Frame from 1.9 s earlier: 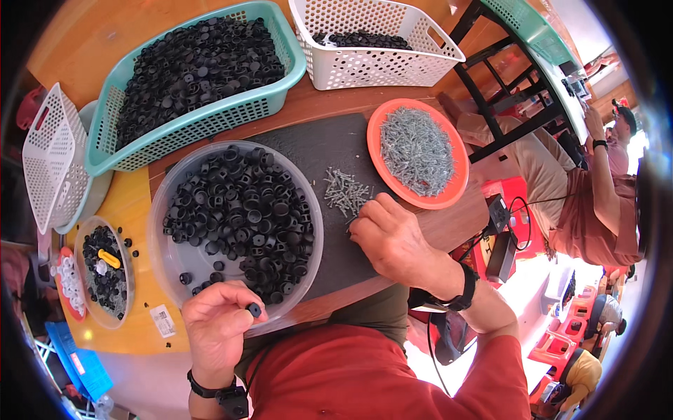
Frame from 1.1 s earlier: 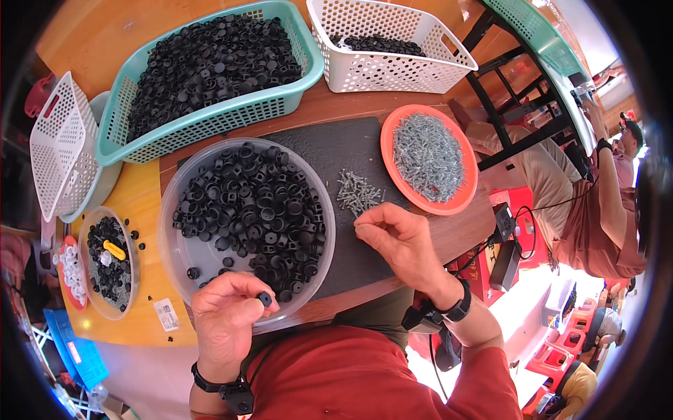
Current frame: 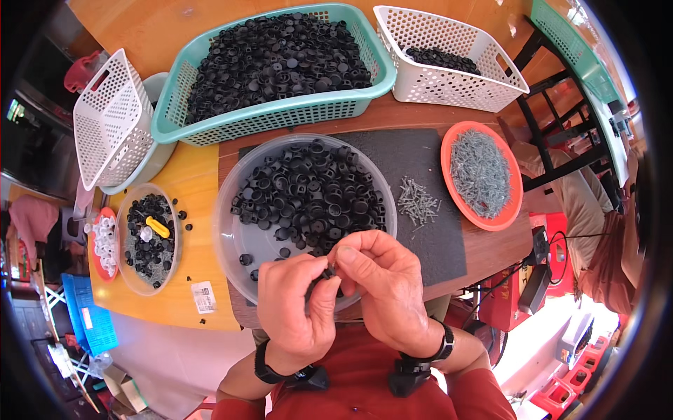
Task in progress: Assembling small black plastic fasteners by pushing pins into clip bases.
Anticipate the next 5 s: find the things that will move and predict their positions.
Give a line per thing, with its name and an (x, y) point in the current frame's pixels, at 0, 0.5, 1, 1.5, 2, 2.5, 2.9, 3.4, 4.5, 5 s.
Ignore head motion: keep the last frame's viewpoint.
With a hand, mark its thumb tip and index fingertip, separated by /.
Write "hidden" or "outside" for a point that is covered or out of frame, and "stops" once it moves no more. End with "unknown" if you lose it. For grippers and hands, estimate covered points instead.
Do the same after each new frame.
small black plastic cap: (327, 273) (306, 260) (310, 258) (333, 270) (330, 281) (333, 283) (331, 286) (290, 268) (271, 275) (284, 274)
silver metal pin: hidden hidden (325, 275) (348, 288) (344, 283) (343, 283) (339, 287) (299, 269) (277, 273) (291, 272)
black plastic clip base: hidden hidden hidden hidden hidden hidden hidden hidden (301, 283) (313, 273)
left hand: (336, 278)/(320, 261) (308, 269)/(297, 250) (310, 265)/(304, 249) (330, 277)/(326, 257) (324, 291)/(330, 269) (327, 293)/(330, 271) (326, 296)/(329, 273) (280, 277)/(289, 259) (268, 288)/(267, 265) (283, 289)/(282, 266)
right hand: (347, 252)/(341, 249) (334, 276)/(332, 263) (421, 244)/(423, 237) (364, 293)/(369, 272) (357, 288)/(363, 276) (353, 285)/(359, 277) (348, 289)/(352, 279) (320, 274)/(309, 254) (317, 294)/(303, 275) (323, 287)/(318, 263)

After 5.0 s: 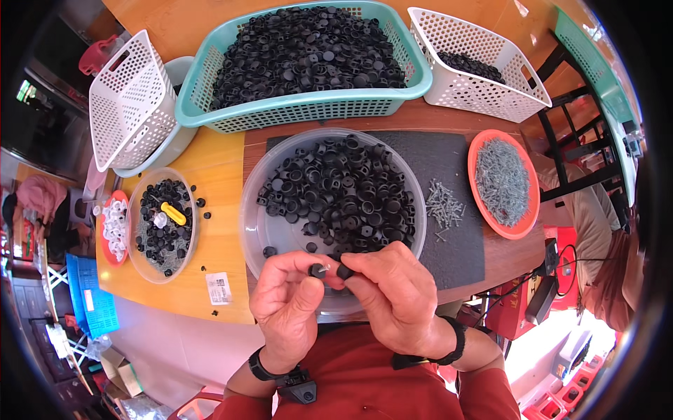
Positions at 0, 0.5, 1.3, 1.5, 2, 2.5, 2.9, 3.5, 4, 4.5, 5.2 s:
small black plastic cap: (317, 271) (344, 281) (361, 285) (359, 285) (360, 285) (359, 286) (362, 290) (369, 294) (371, 297) stops
silver metal pin: (324, 269) (352, 281) hidden hidden hidden hidden hidden hidden hidden hidden hidden
black plastic clip base: (345, 271) (371, 277) (373, 278) (371, 279) (374, 280) (369, 281) (370, 285) (373, 288) stops
left hand: (316, 286)/(313, 262) (343, 296)/(342, 269) (360, 294)/(350, 276) (360, 292)/(349, 275) (364, 292)/(350, 277) (365, 296)/(351, 278) (366, 303)/(351, 282) (374, 305)/(362, 272) (376, 309)/(363, 276) (382, 311)/(367, 281) (381, 307)/(368, 278)
right hand: (352, 285)/(352, 261) (375, 291)/(374, 262) (382, 290)/(377, 261) (380, 290)/(375, 262) (381, 289)/(379, 265) (377, 291)/(376, 267) (381, 292)/(375, 276) (385, 295)/(385, 277) stops

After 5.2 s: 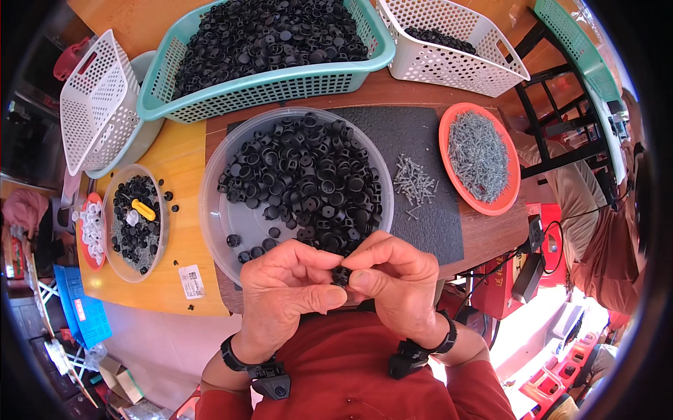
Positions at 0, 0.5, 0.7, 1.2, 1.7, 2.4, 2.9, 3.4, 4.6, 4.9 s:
small black plastic cap: (340, 279) (339, 279) (340, 280) (341, 287) (342, 292) (355, 265) (459, 153) (488, 26) hidden hidden
black plastic clip base: (342, 275) (341, 275) (342, 276) (344, 284) (345, 291) (359, 264) (461, 152) (489, 25) hidden hidden
silver metal pin: (411, 215) (411, 215) (411, 215) (411, 215) (411, 215) (411, 215) (411, 215) (411, 215) (402, 238) (354, 291)
left hand: (348, 293)/(332, 262) (349, 293)/(330, 258) (346, 292)/(332, 257) (350, 300)/(335, 259) (359, 307)/(343, 272) (348, 281)/(345, 243) (240, 259)/(230, 238) (275, 254)/(267, 234) (304, 285)/(305, 261) (317, 285)/(323, 263)
right hand: (352, 276)/(349, 263) (351, 277)/(352, 268) (350, 278)/(353, 268) (351, 283)/(357, 273) (352, 291)/(355, 278) (359, 272)/(363, 253) (451, 167)/(462, 149) (483, 30)/(487, 19) (410, 249)/(419, 246) (371, 288)/(378, 282)

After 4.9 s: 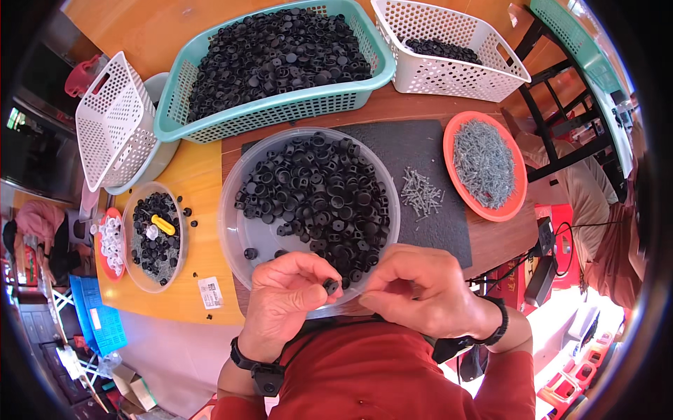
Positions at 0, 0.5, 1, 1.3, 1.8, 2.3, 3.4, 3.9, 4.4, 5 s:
silver metal pin: (357, 298) (340, 290) (339, 286) (314, 280) (274, 269) (257, 267) (300, 270) (316, 275) (324, 276) hidden
small black plastic cap: (330, 286) (329, 286) (333, 285) (329, 281) (264, 269) (248, 268) (291, 269) (307, 275) (313, 277) (318, 278)
black plastic clip base: hidden hidden hidden hidden hidden hidden (317, 268) (330, 271) stops
left hand: (324, 293)/(330, 273) (321, 295)/(329, 272) (335, 294)/(334, 276) (324, 289)/(326, 271) (260, 277)/(258, 256) (239, 272)/(244, 260) (283, 279)/(287, 258) (306, 285)/(299, 264) (315, 290)/(304, 265) (324, 287)/(309, 269)
right hand: (375, 296)/(381, 290) (352, 300)/(358, 297) (351, 296)/(354, 295) (342, 294)/(345, 292) (319, 271)/(319, 263) (304, 263)/(294, 254) (324, 279)/(319, 258) (340, 279)/(330, 255) stops

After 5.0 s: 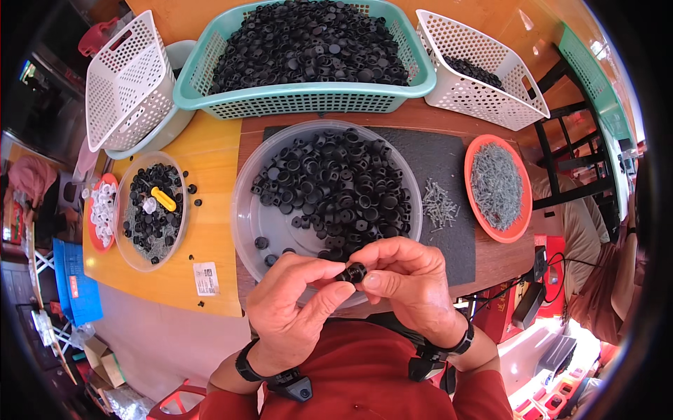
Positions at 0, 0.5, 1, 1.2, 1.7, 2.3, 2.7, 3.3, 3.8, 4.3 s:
small black plastic cap: (343, 277) (343, 280) (351, 285) (353, 286) (353, 287) (356, 288) (355, 287) (358, 289) (357, 299) (362, 289)
black plastic clip base: (355, 273) (352, 276) (357, 280) (357, 280) (356, 282) (359, 283) (357, 283) (361, 285) (359, 298) (364, 287)
left hand: (347, 287)/(335, 267) (349, 292)/(335, 272) (354, 297)/(339, 282) (356, 297)/(340, 282) (360, 298)/(339, 275) (364, 300)/(347, 275) (362, 298)/(345, 274) (369, 304)/(349, 276) (369, 316)/(342, 291) (369, 307)/(350, 280)
right hand: (365, 280)/(358, 253) (361, 284)/(362, 263) (366, 288)/(364, 271) (364, 287)/(364, 272) (365, 287)/(362, 274) (368, 286)/(363, 274) (365, 287)/(363, 275) (369, 288)/(369, 278) (366, 299)/(370, 291) (363, 303)/(368, 274)

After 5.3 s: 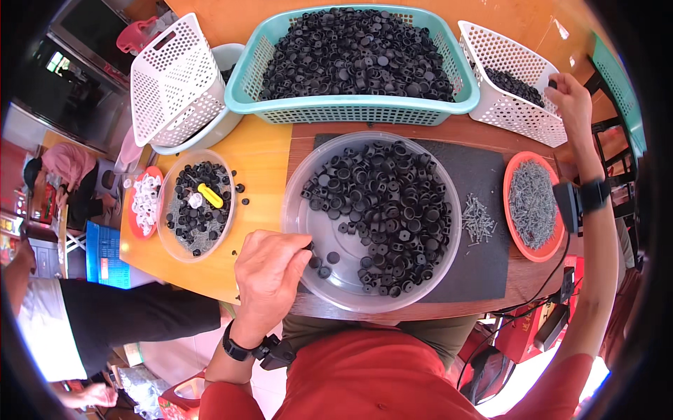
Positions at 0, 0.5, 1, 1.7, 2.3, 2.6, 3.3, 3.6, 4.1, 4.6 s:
small black plastic cap: hidden hidden (379, 285) (399, 295) (381, 284) (378, 283) (381, 290) (384, 293) stops
left hand: (301, 252)/(299, 239) (337, 242)/(338, 226) (380, 289)/(378, 277) (393, 300)/(393, 278) (383, 293)/(370, 272) (380, 296)/(369, 271) (380, 301)/(375, 276) (382, 303)/(381, 279) (385, 305)/(386, 279) (392, 310)/(384, 287)
right hand: (545, 88)/(546, 77) (538, 108)/(539, 92) (410, 291)/(412, 279) (411, 288)/(410, 281) (400, 290)/(410, 279) (479, 257)/(482, 247) (471, 263)/(474, 259) (471, 262)/(475, 258) (413, 305)/(416, 289) (398, 301)/(402, 280)

